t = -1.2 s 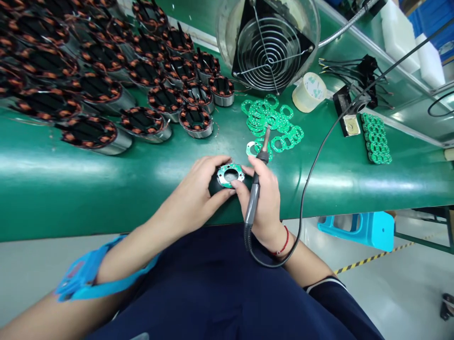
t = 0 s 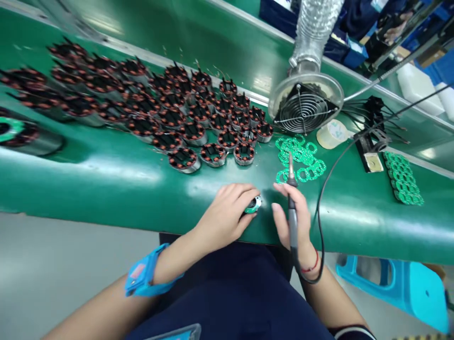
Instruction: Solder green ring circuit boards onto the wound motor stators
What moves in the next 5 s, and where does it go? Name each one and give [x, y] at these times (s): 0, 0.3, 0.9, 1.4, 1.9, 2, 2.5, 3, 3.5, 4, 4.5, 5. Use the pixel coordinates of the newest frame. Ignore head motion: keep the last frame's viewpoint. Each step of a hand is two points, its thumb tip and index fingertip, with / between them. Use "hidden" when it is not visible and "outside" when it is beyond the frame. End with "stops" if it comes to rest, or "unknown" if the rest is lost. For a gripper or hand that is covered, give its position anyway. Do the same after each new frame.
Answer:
soldering iron: [292, 203] [301, 196] [295, 185] [287, 197] [312, 211] [312, 212] [310, 211] [306, 217] [306, 213] [289, 203] [278, 194] [276, 211]
stator with green ring board: [252, 204] [105, 167] hidden hidden hidden hidden hidden hidden hidden hidden hidden hidden
copper-wound motor stator: [184, 160] [184, 160] [205, 202] [240, 199] [250, 190] [252, 190] [255, 191] [256, 191] [256, 191] [250, 189] [246, 202] [252, 203]
green ring circuit board: [283, 177] [283, 177] [283, 178] [270, 185] [269, 184] [269, 184] [269, 184] [269, 184] [269, 184] [268, 187] [261, 205] [262, 207]
left hand: [248, 210]/[256, 195] [135, 178]/[100, 149] [209, 206]/[204, 194] [239, 205]/[243, 189] [250, 197]/[250, 177] [251, 197]/[251, 178] [255, 198]/[256, 181] [255, 197]/[257, 180] [256, 197]/[257, 180] [255, 197]/[248, 179] [248, 205]/[255, 194] [239, 201]/[253, 193]
right hand: [273, 206]/[279, 185] [286, 196]/[291, 181] [284, 189]/[282, 172] [276, 192]/[269, 175] [297, 203]/[293, 197] [296, 202]/[291, 198] [296, 202]/[290, 198] [288, 208]/[284, 204] [291, 209]/[293, 192] [274, 199]/[275, 184] [255, 199]/[264, 174] [253, 219]/[258, 188]

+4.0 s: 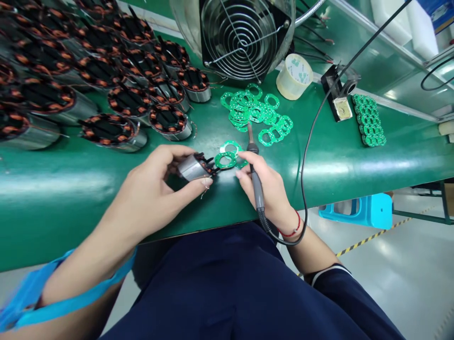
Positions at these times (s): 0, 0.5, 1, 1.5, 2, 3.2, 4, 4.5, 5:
soldering iron: [255, 173] [235, 167] [236, 187] [245, 171] [241, 171] [248, 170] [235, 168] [261, 183] [279, 188]
copper-wound motor stator: [194, 168] [197, 185] [202, 185] [209, 175] [216, 170] [219, 168] [216, 174] stops
green ring circuit board: [226, 161] [216, 184] [218, 187] [225, 169] [220, 167] [220, 165] [217, 171] stops
left hand: [208, 177]/[197, 156] [203, 188]/[213, 171] [186, 186]/[209, 172] [197, 180]/[215, 162] [211, 177]/[218, 159] [225, 171]/[224, 147] [203, 165]/[202, 168] stops
right hand: [236, 173]/[233, 155] [205, 179]/[207, 145] [211, 203]/[204, 165] [225, 181]/[215, 151] [224, 179]/[219, 154] [232, 171]/[228, 149] [210, 185]/[202, 158] [243, 182]/[235, 156] [253, 186]/[246, 173]

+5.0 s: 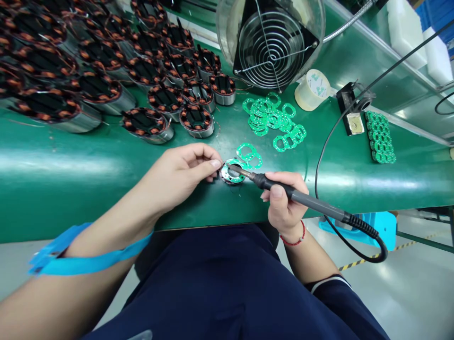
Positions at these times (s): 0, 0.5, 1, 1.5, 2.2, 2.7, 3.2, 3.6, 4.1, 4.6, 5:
soldering iron: [291, 194] [287, 191] [251, 174] [261, 166] [251, 185] [281, 200] [271, 183] [255, 167] [243, 174] [280, 194] [282, 202]
copper-wound motor stator: [231, 174] [232, 173] [233, 174] [241, 171] [230, 177] [231, 176] [232, 176] [237, 173] [230, 176] stops
green ring circuit board: [232, 171] [232, 170] [234, 172] [242, 168] [230, 175] [232, 174] [233, 174] [238, 171] [231, 176] [233, 172] [233, 172]
left hand: [224, 164]/[217, 168] [220, 162]/[217, 167] [221, 163]/[217, 162] [219, 174]/[219, 178] [219, 165]/[218, 173] [216, 168]/[216, 173] [216, 168]/[215, 173] [220, 181]/[223, 175] [228, 171]/[224, 175] [216, 168]/[214, 171] [215, 168]/[213, 171]
right hand: [267, 189]/[261, 176] [267, 186]/[262, 173] [234, 182]/[225, 152] [233, 177]/[240, 148] [235, 182]/[221, 165] [258, 200]/[253, 185] [249, 183]/[248, 151] [230, 181]/[232, 148] [223, 190]/[214, 164] [260, 192]/[252, 169] [260, 196]/[250, 187]

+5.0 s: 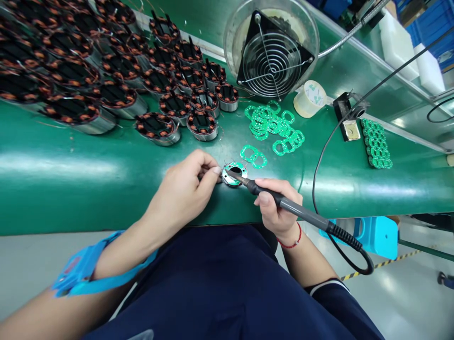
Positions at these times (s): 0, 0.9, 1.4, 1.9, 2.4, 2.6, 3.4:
soldering iron: [280, 200] [262, 175] [256, 185] [254, 182] [259, 182] [282, 174] [289, 173]
copper-wound motor stator: [233, 176] [233, 176] [235, 176] [236, 176] [235, 175] [231, 184] outside
green ring circuit board: [234, 174] [234, 173] [235, 173] [237, 173] [235, 173] [232, 183] outside
left hand: [217, 169]/[215, 172] [236, 186]/[227, 160] [237, 181]/[243, 163] [230, 191]/[230, 163] [236, 189]/[234, 152] [228, 190]/[234, 171] outside
right hand: [259, 194]/[250, 186] [241, 175]/[249, 150] [240, 182]/[242, 162] [229, 182]/[236, 162] [236, 183]/[246, 155] [261, 173]/[268, 153] [274, 165]/[281, 154]

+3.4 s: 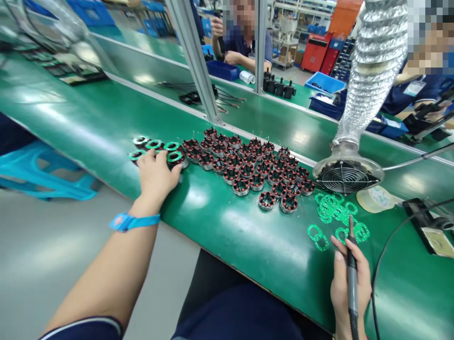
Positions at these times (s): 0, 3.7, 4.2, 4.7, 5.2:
soldering iron: [352, 269] [367, 259] [362, 250] [363, 249] [349, 254]
copper-wound motor stator: [267, 201] [267, 201] [267, 201] [267, 201] [261, 209]
bunch of stators with green boards: [148, 148] [268, 125] stops
bunch of stators with green boards: hidden [173, 151] [272, 126] [260, 128] [260, 128]
left hand: [182, 165]/[169, 151] [177, 150]/[177, 149] [271, 126]/[270, 122] unknown
right hand: [335, 253]/[342, 243] [354, 240]/[358, 234] [350, 240]/[351, 231] [349, 239]/[351, 227] [329, 241]/[332, 226]

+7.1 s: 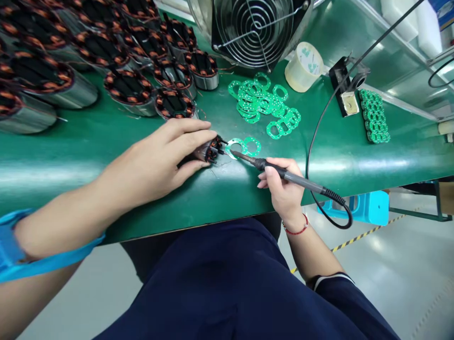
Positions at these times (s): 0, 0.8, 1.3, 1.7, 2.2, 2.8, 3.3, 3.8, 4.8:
soldering iron: [280, 172] [282, 171] [266, 165] [260, 157] [270, 159] [265, 149] [252, 158] [264, 165] [247, 145]
copper-wound motor stator: [207, 150] [207, 149] [204, 152] [216, 169] [228, 166] [231, 164] [231, 161] [232, 167] [227, 155]
green ring circuit board: [235, 148] [235, 148] [240, 152] [236, 172] [248, 164] [245, 154] [234, 157] [234, 165] [228, 152]
left hand: [209, 157]/[219, 137] [207, 157]/[216, 137] [215, 162]/[208, 130] [222, 175]/[227, 157] [216, 166]/[225, 158] [219, 178]/[231, 155] [220, 168]/[225, 153] [235, 172]/[241, 159] [209, 146]/[207, 154]
right hand: [266, 167]/[264, 161] [270, 164]/[269, 161] [247, 164]/[246, 148] [235, 157]/[237, 130] [239, 178]/[250, 140] [239, 166]/[239, 127] [226, 165]/[229, 138] [243, 170]/[239, 144] [221, 163]/[221, 134]

